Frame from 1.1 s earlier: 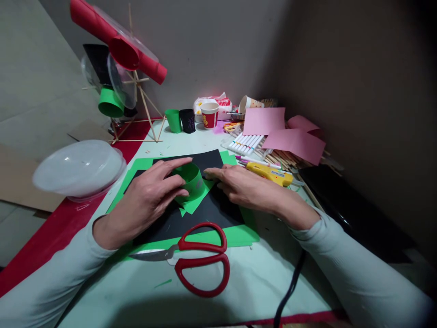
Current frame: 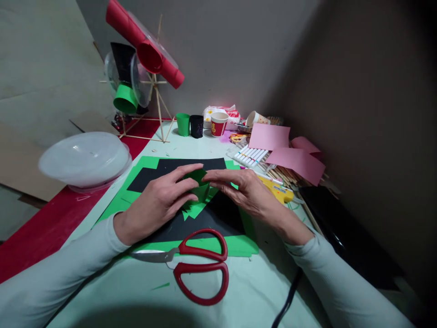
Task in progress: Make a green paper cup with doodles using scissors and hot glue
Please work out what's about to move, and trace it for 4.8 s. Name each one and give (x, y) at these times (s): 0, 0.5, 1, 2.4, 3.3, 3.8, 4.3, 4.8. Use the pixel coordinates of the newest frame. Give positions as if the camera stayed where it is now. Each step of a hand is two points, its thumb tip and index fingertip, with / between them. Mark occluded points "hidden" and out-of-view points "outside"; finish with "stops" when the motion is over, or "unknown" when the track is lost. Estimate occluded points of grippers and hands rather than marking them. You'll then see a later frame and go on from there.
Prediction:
green paper tube with pink doodles: (199, 185) (196, 185) (197, 187) (202, 187) (209, 188) (209, 183) (208, 187) (204, 182)
left hand: (196, 194)/(200, 192) (186, 187)/(190, 185) (189, 188)/(192, 187) (170, 205)/(191, 205) (201, 191)/(201, 186) (198, 191)/(199, 185) (200, 192)/(202, 184) (200, 193)/(204, 182)
right hand: (213, 185)/(201, 182) (216, 184)/(201, 182) (207, 191)/(201, 182) (206, 196)/(209, 198) (221, 176)/(210, 162) (204, 199)/(200, 162) (203, 204)/(193, 173) (204, 200)/(205, 196)

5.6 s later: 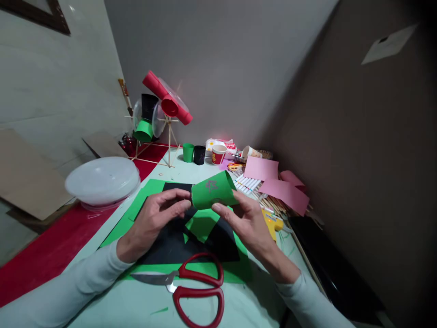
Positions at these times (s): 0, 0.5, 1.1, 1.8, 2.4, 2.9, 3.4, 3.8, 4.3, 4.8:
green paper tube with pink doodles: (213, 190) (202, 194) (193, 189) (196, 202) (193, 241) (191, 245) (184, 253) (184, 257) (185, 256) (184, 252)
left hand: (191, 198)/(193, 199) (185, 193)/(183, 197) (182, 189)/(181, 193) (183, 199)/(182, 213) (193, 211)/(193, 222) (196, 217)/(191, 230) (196, 221)/(187, 234) (197, 223)/(186, 236) (195, 222)/(185, 235) (198, 230)/(191, 235)
right hand: (211, 204)/(209, 204) (214, 210)/(202, 204) (216, 196)/(209, 199) (202, 211)/(212, 197) (202, 215)/(195, 214) (199, 218)/(199, 226) (202, 226)/(197, 234) (200, 222)/(203, 235) (198, 221)/(200, 232) (198, 224)/(200, 232)

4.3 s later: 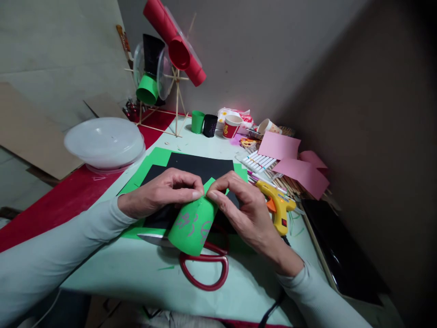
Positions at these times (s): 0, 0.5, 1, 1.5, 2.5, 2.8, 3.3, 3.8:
green paper tube with pink doodles: (193, 226) (192, 222) (193, 229) (196, 226) (212, 182) (215, 184) (219, 170) (204, 171)
left hand: (206, 194)/(194, 205) (207, 202)/(200, 206) (200, 211)/(203, 217) (197, 205)/(188, 213) (205, 202)/(218, 202) (212, 208)/(222, 208) (195, 160)/(192, 164) (199, 164)/(194, 166)
right hand: (208, 193)/(210, 204) (209, 196)/(210, 204) (206, 198)/(211, 209) (248, 164)/(253, 186) (225, 181)/(225, 179) (231, 182)/(232, 192) (242, 167)/(242, 178) (238, 167)/(240, 169)

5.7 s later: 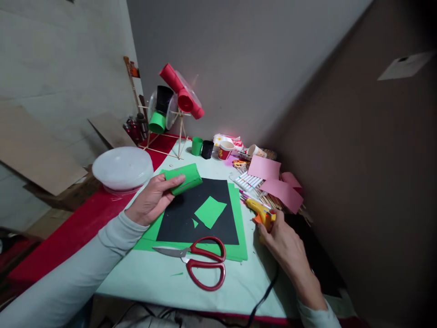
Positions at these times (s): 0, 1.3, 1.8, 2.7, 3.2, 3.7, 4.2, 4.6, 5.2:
green paper tube with pink doodles: (183, 179) (188, 180) (191, 183) (192, 187) stops
yellow hot glue gun: (263, 214) (252, 172) (250, 190) (252, 199) stops
left hand: (188, 177)/(187, 171) (194, 183)/(195, 174) (194, 183)/(194, 178) (196, 189)/(199, 179) stops
right hand: (262, 222)/(269, 217) (244, 183)/(243, 182) (240, 195)/(235, 206) (236, 206)/(243, 230) (236, 207)/(247, 232) stops

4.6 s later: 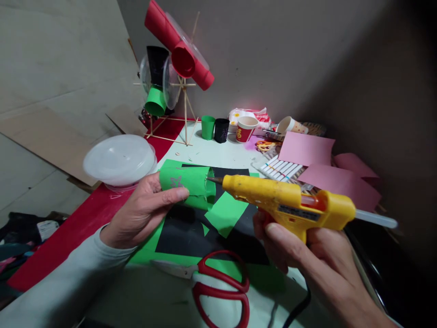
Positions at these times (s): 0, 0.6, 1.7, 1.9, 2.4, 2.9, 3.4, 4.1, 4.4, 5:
green paper tube with pink doodles: (187, 187) (188, 187) (186, 183) (185, 182) (186, 183) (184, 181) (182, 179) (186, 178) (183, 178) (188, 185)
yellow hot glue gun: (292, 204) (291, 206) (287, 212) (288, 212) (288, 212) (285, 215) (284, 216) (307, 213) (303, 214) (303, 215)
left hand: (195, 188)/(200, 176) (193, 188)/(198, 177) (193, 185)/(193, 172) (192, 183)/(187, 175) (191, 183)/(192, 174) (190, 181)/(188, 172) (188, 179)/(188, 171) (191, 188)/(198, 170) (190, 186)/(191, 172) (193, 190)/(201, 178)
right hand: (265, 221)/(291, 266) (263, 223)/(288, 267) (263, 228)/(283, 268) (263, 232)/(284, 271) (263, 231)/(281, 270) (262, 232)/(273, 267) (262, 233)/(275, 268) (275, 232)/(292, 274) (272, 233)/(283, 267) (271, 231)/(287, 274)

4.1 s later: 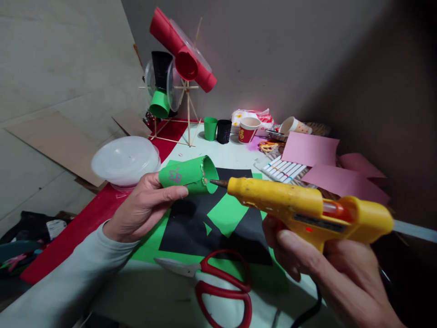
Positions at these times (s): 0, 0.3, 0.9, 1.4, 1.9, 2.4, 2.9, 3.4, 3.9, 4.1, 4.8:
green paper tube with pink doodles: (189, 177) (186, 177) (191, 184) (190, 182) (189, 181) (187, 178) (193, 190) (188, 176) (190, 169) (195, 177) (194, 182)
yellow hot glue gun: (309, 211) (305, 213) (304, 213) (301, 213) (301, 215) (296, 218) (303, 216) (300, 217) (306, 212) (310, 210) (311, 207)
left hand: (194, 186)/(200, 170) (192, 185)/(194, 171) (196, 189)/(204, 177) (194, 186)/(198, 177) (194, 185)/(197, 176) (189, 181)/(195, 171) (196, 191)/(201, 185) (190, 178)/(189, 181) (186, 178)/(191, 169) (194, 188)/(194, 173) (184, 173)/(188, 168)
right hand: (276, 229)/(294, 272) (274, 231)/(285, 265) (272, 229)/(289, 271) (271, 232)/(284, 270) (274, 238)/(269, 247) (269, 235)/(281, 272) (275, 234)/(279, 257) (271, 235)/(281, 265) (278, 230)/(290, 269) (282, 230)/(296, 275) (280, 226)/(298, 271)

